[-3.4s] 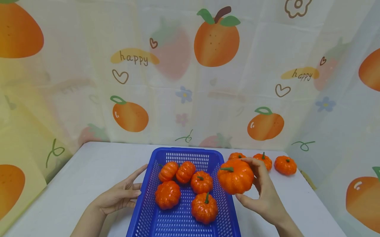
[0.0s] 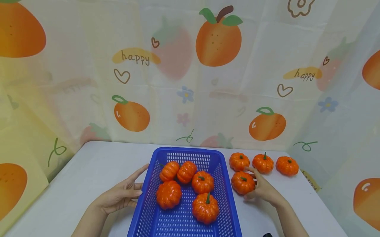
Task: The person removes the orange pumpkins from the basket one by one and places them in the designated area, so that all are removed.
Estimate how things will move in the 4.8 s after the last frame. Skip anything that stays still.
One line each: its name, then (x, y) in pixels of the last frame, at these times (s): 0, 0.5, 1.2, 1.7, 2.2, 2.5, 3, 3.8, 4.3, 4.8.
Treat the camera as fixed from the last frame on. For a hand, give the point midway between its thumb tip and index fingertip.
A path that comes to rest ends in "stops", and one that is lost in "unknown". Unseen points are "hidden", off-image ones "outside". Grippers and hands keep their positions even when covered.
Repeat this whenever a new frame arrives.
small orange pumpkin: (205, 208) (205, 208) (205, 208) (205, 208) (204, 208) (203, 215) (202, 218) (194, 207) (198, 191) (218, 174)
right hand: (240, 181) (242, 171) (220, 179) (201, 197) (192, 206) (191, 213) (194, 220) (185, 207) (192, 189) (214, 170)

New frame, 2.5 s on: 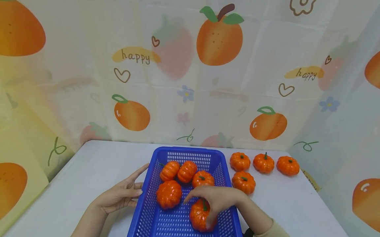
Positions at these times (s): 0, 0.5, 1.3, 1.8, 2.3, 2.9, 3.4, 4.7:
small orange pumpkin: (203, 215) (202, 218) (194, 206) (198, 191) (218, 174) (244, 163) (264, 167) (273, 182)
right hand: (191, 214) (194, 221) (186, 207) (192, 189) (214, 171) (241, 162) (259, 164) (269, 178)

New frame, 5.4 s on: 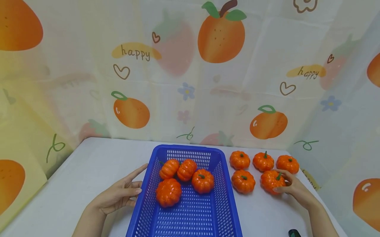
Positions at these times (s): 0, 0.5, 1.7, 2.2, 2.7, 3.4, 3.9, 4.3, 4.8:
small orange pumpkin: (203, 181) (203, 181) (203, 181) (203, 181) (203, 181) (203, 181) (200, 181) (197, 189) (195, 196)
right hand: (269, 178) (268, 178) (263, 157) (246, 154) (218, 159) (196, 165) (190, 179) (191, 189) (189, 198)

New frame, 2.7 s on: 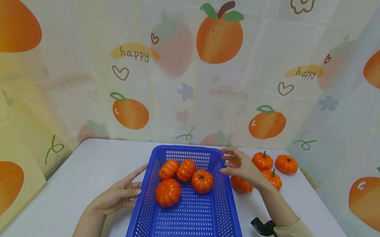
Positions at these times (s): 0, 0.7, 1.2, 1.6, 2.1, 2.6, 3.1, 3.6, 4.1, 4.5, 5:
small orange pumpkin: (202, 181) (202, 181) (200, 181) (196, 189) (195, 196) (192, 194) (193, 185) (203, 175) (217, 166) (237, 161) (265, 156)
right hand: (217, 159) (196, 165) (189, 179) (190, 190) (189, 198) (188, 192) (188, 184) (198, 174) (213, 164) (233, 158) (261, 151)

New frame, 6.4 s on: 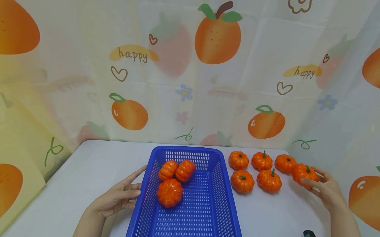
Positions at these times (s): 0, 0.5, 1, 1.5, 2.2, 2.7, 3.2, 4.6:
small orange pumpkin: (305, 176) (299, 183) stops
right hand: (301, 170) (294, 176) (296, 179) (296, 179) (301, 171) (290, 159) (266, 156) (185, 182)

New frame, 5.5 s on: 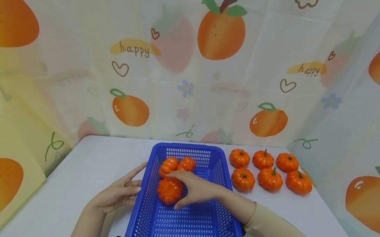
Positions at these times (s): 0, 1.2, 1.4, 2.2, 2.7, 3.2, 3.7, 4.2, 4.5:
small orange pumpkin: (170, 190) (180, 201) (182, 193) (222, 171) (237, 173) (252, 180) (254, 202) (254, 209) (255, 211)
right hand: (166, 190) (174, 202) (177, 195) (219, 168) (235, 171) (252, 177) (254, 198) (253, 205) (253, 205)

